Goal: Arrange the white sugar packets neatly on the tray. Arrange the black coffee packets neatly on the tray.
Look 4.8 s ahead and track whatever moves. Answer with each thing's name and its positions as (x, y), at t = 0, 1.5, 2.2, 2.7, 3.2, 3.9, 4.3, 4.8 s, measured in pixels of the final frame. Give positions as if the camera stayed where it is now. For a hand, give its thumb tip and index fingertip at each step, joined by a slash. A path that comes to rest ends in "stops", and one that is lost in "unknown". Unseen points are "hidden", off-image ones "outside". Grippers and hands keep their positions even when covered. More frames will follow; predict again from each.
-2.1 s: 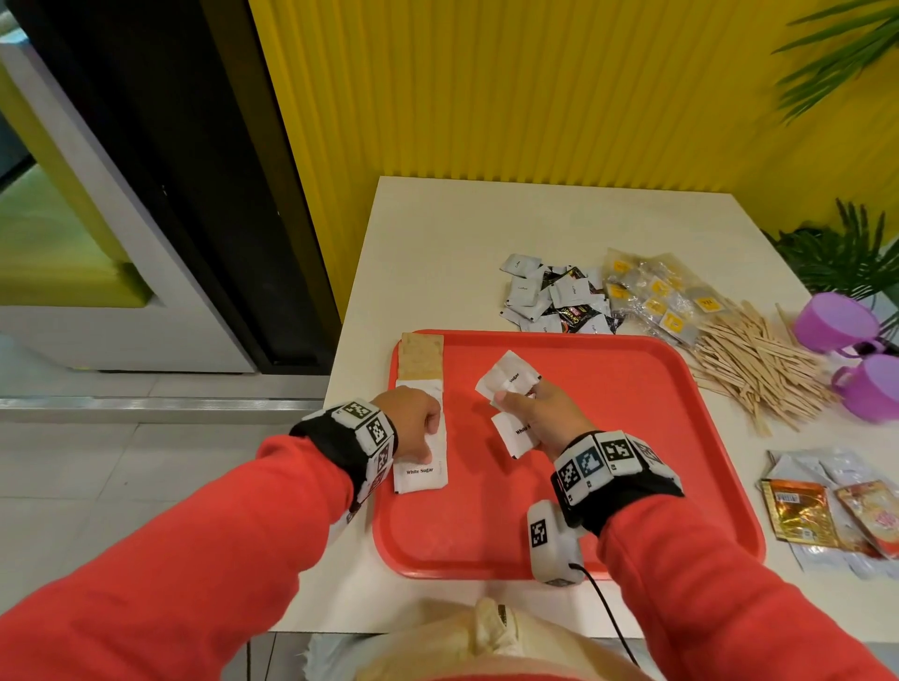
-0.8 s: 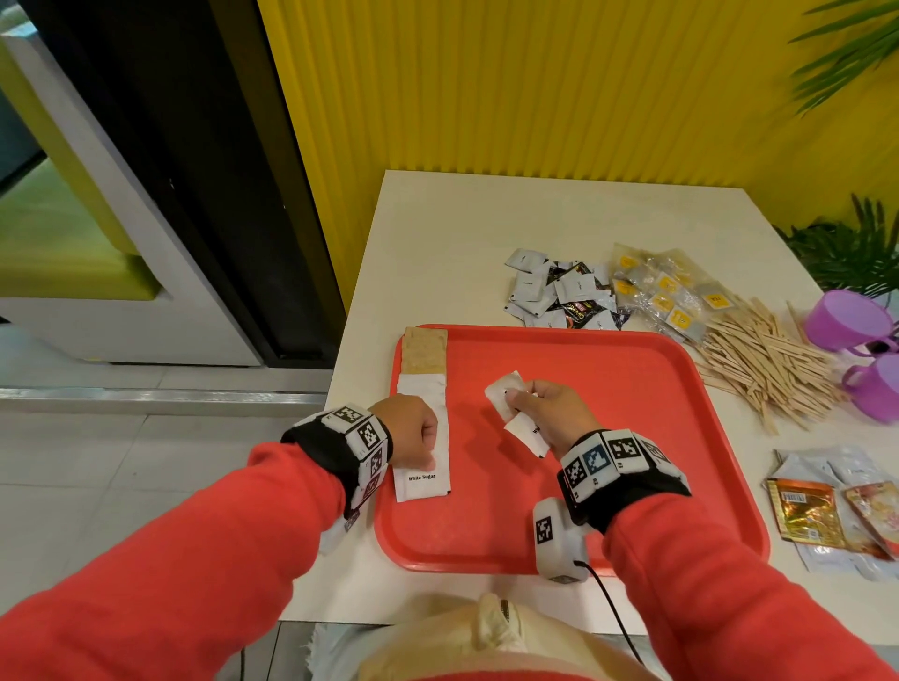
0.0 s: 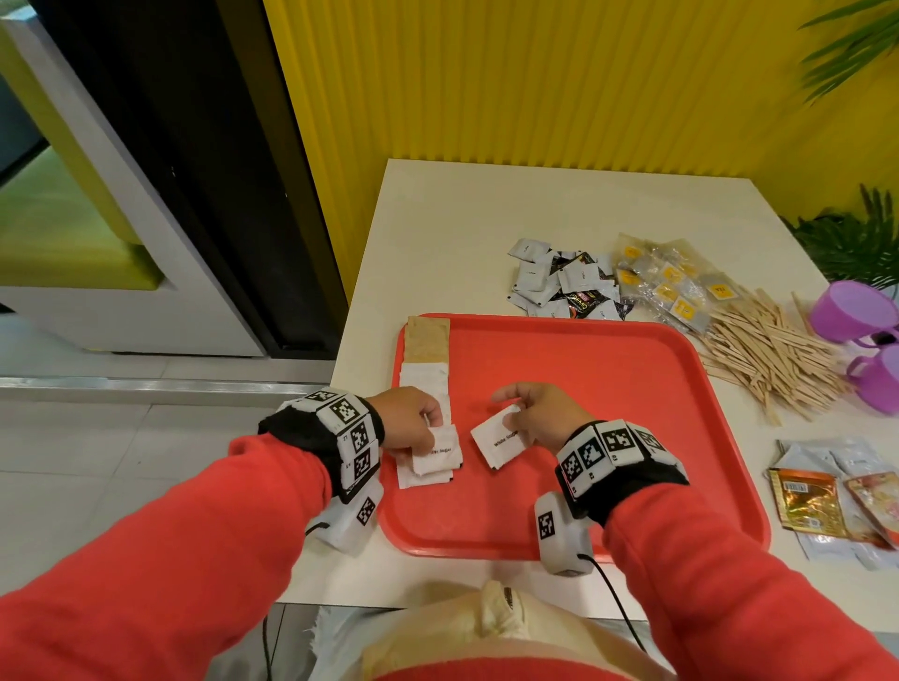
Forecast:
small bunch of white sugar packets: (499, 438) (422, 493) (422, 495) (422, 495) (422, 495) (422, 495) (422, 495) hidden
left hand: (426, 447)/(439, 435) (416, 442)/(410, 440) (411, 426)/(403, 413) (392, 404)/(403, 398) (393, 372)/(402, 355) (406, 343)/(418, 333) (524, 343)/(526, 318) (550, 361)/(541, 325)
right hand: (507, 420)/(489, 403) (448, 475)/(458, 473) (466, 429)/(460, 440) (463, 414)/(451, 424) (462, 380)/(458, 377) (478, 350)/(477, 343) (569, 418)/(567, 354) (576, 440)/(572, 369)

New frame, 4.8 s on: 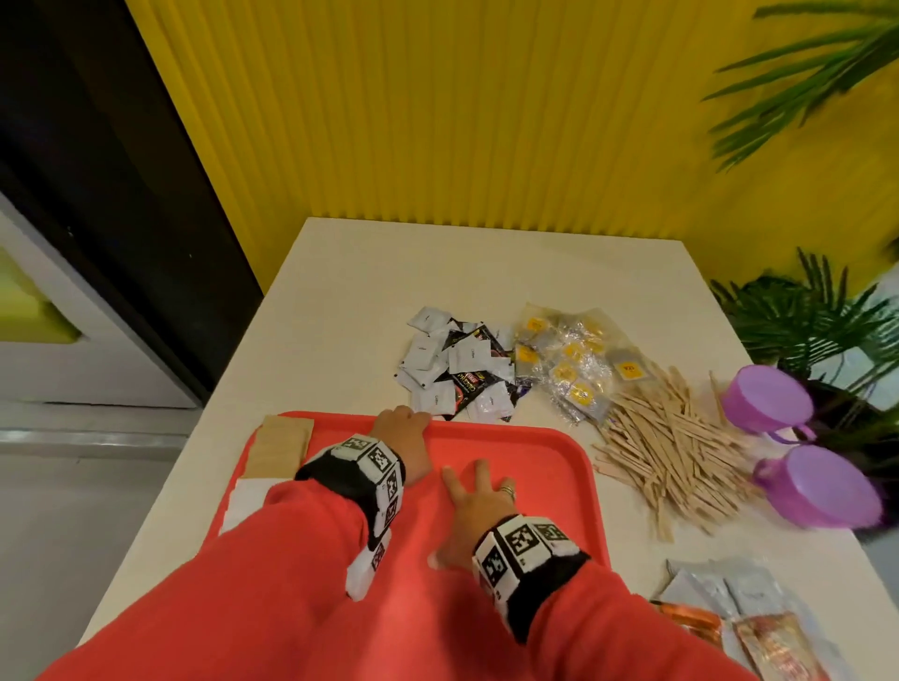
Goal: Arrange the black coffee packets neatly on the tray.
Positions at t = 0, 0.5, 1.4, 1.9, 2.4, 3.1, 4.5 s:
bunch of black coffee packets: hidden (472, 382) (474, 379) (533, 375) (544, 383) (521, 349) (548, 365)
black coffee packet: hidden hidden (474, 344) (474, 344) (488, 352) (495, 314) hidden
black coffee packet: hidden hidden hidden hidden hidden (464, 349) (512, 342)
left hand: (423, 454)/(424, 409) (435, 398)/(425, 358) (443, 366)/(438, 374) (464, 352)/(440, 341) (478, 353)/(463, 336) (495, 318)/(492, 310) (513, 323)/(528, 318)
right hand: (431, 558)/(446, 464) (486, 398)/(505, 367) (496, 364)/(501, 365) (535, 361)/(533, 355) (547, 367)/(543, 365) (522, 335)/(517, 330) (546, 360)/(543, 346)

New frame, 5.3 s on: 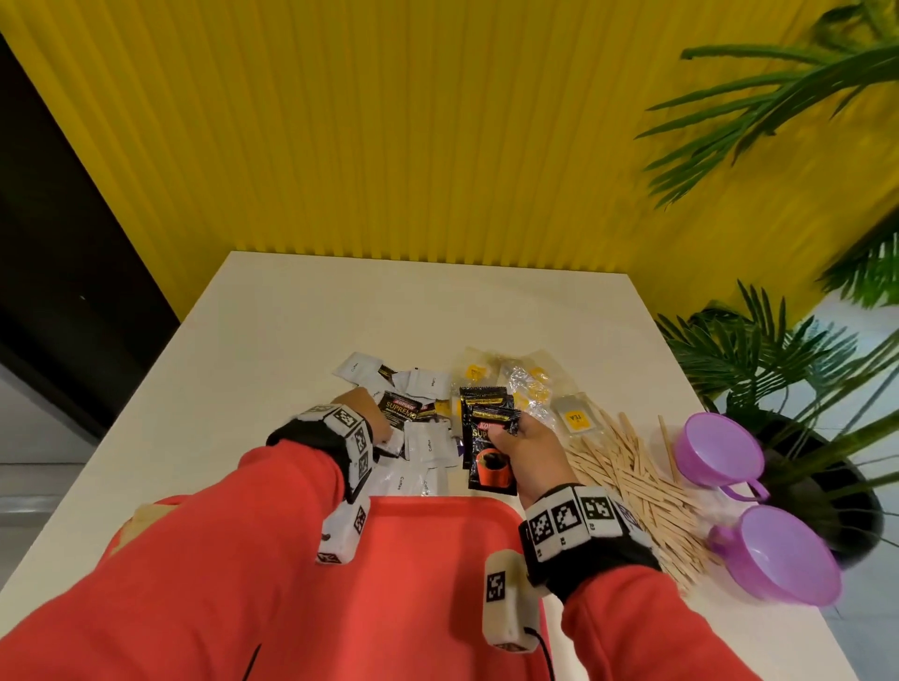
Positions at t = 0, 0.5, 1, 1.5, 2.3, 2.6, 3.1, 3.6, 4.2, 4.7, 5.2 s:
bunch of black coffee packets: (490, 444) (477, 446) (467, 456) (485, 454) (480, 465) (484, 461) (486, 460) (485, 469) (489, 473) (482, 470) (471, 463)
black coffee packet: (399, 409) (434, 393) (477, 422) hidden hidden hidden hidden hidden hidden hidden hidden
pair of black coffee packets: hidden hidden hidden hidden hidden hidden hidden hidden (380, 385) (373, 374) (426, 455)
left hand: (385, 428)/(377, 427) (420, 400)/(414, 409) (442, 444)/(449, 431) (386, 439)/(368, 423) (336, 433)/(313, 402) (380, 409)/(374, 373) (401, 388)/(392, 384) (410, 428)/(385, 395) (374, 379)/(365, 382) (340, 350)/(346, 345) (434, 412)/(433, 409)
right hand: (486, 431)/(481, 419) (479, 428)/(475, 423) (449, 443)/(452, 421) (468, 455)/(470, 436) (460, 464)/(460, 448) (465, 462)/(469, 446) (471, 459)/(471, 445) (467, 469)/(465, 453) (470, 474)/(472, 459) (462, 473)/(464, 456) (450, 464)/(446, 450)

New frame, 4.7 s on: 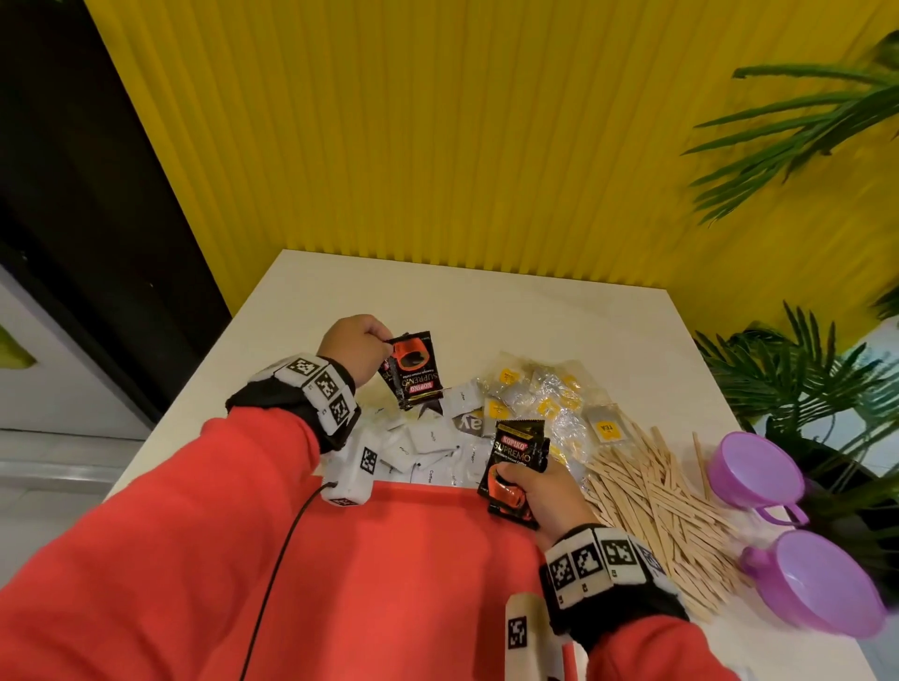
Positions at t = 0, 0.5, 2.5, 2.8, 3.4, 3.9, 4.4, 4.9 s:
bunch of black coffee packets: (513, 469) (504, 460) (536, 507) (532, 507) (531, 515) (532, 523) (504, 515) (497, 487)
pair of black coffee packets: (413, 369) (461, 448) hidden hidden hidden hidden hidden hidden
black coffee packet: hidden hidden hidden hidden (414, 366) (402, 380) (381, 379) (387, 420)
left hand: (384, 345)/(390, 341) (470, 409)/(470, 405) (439, 431)/(427, 418) (430, 407)/(425, 412) (411, 382)/(409, 384) (422, 389)/(390, 399) (377, 387)/(376, 373) (362, 441)/(390, 423)
right hand: (493, 471)/(496, 454) (483, 459)/(480, 445) (521, 502)/(528, 494) (518, 501)/(524, 496) (517, 507)/(518, 499) (518, 516)/(523, 511) (491, 510)/(492, 504) (484, 477)/(478, 468)

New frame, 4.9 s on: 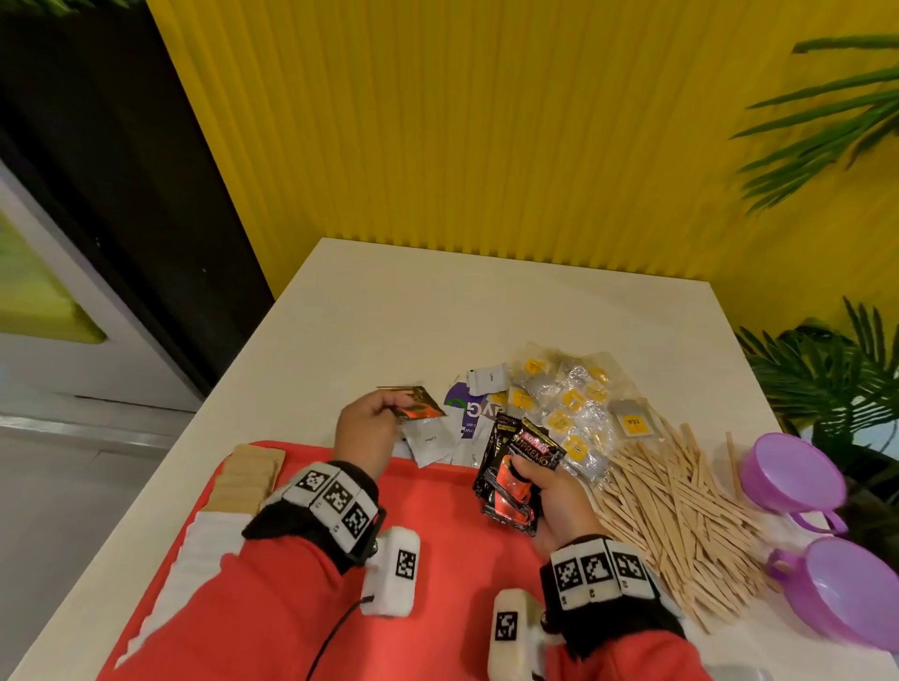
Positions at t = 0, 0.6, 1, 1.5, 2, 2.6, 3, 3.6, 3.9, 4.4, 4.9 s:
bunch of black coffee packets: (515, 473) (503, 459) (499, 443) (480, 440) (465, 456) (455, 455) (453, 460) (436, 477) (438, 470) (425, 471) (416, 461)
black coffee packet: (412, 403) (469, 427) (467, 413) hidden hidden hidden hidden hidden hidden hidden hidden
left hand: (388, 421)/(414, 406) (477, 441)/(483, 429) (475, 420)/(469, 423) (455, 418)/(453, 414) (453, 455)/(445, 413) (436, 449)/(428, 418) (435, 459)/(422, 426) (413, 465)/(401, 451) (398, 453)/(390, 441) (387, 458)/(383, 439) (381, 442)/(389, 431)
right hand: (504, 463)/(498, 453) (494, 449)/(491, 437) (505, 441)/(495, 423) (480, 442)/(479, 422) (462, 466)/(464, 436) (474, 476)/(473, 471) (471, 484)/(470, 477) (454, 498)/(451, 483) (464, 493)/(466, 482) (458, 495)/(441, 482) (451, 489)/(440, 501)

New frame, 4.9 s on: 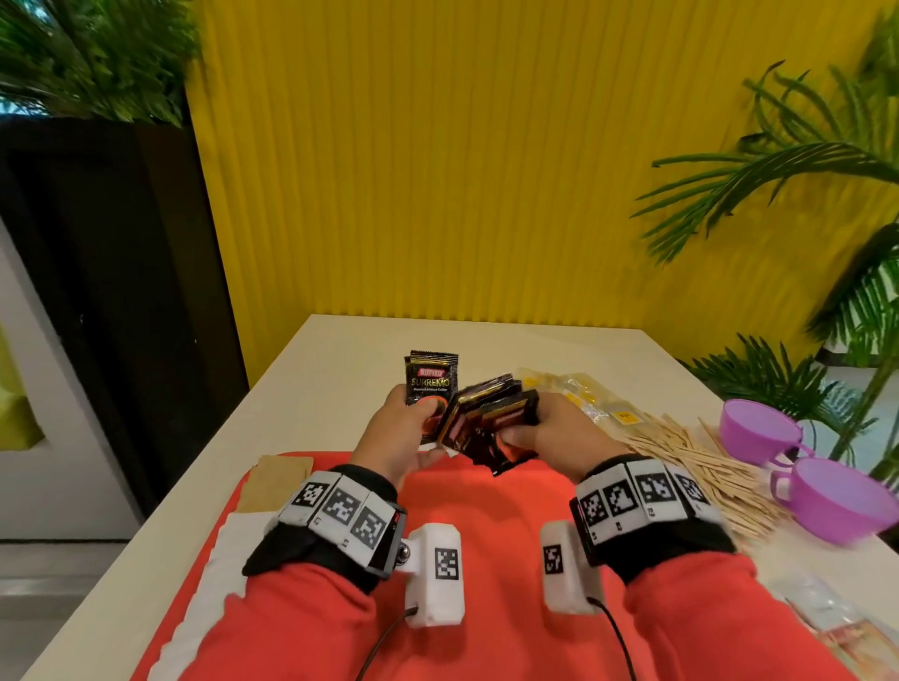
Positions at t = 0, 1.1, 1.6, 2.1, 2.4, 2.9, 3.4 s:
bunch of black coffee packets: (471, 411) (399, 451) (356, 452) (350, 461) (347, 466) (337, 476) (337, 489)
left hand: (434, 402)/(440, 392) (380, 448)/(385, 434) (330, 446)/(345, 425) (322, 472)/(337, 417) (326, 469)/(334, 414) (326, 469)/(338, 422) (322, 476)/(342, 436)
right hand: (504, 436)/(501, 434) (392, 468)/(385, 440) (362, 472)/(344, 441) (334, 496)/(366, 440) (337, 490)/(358, 453) (334, 492)/(356, 497) (320, 507)/(348, 486)

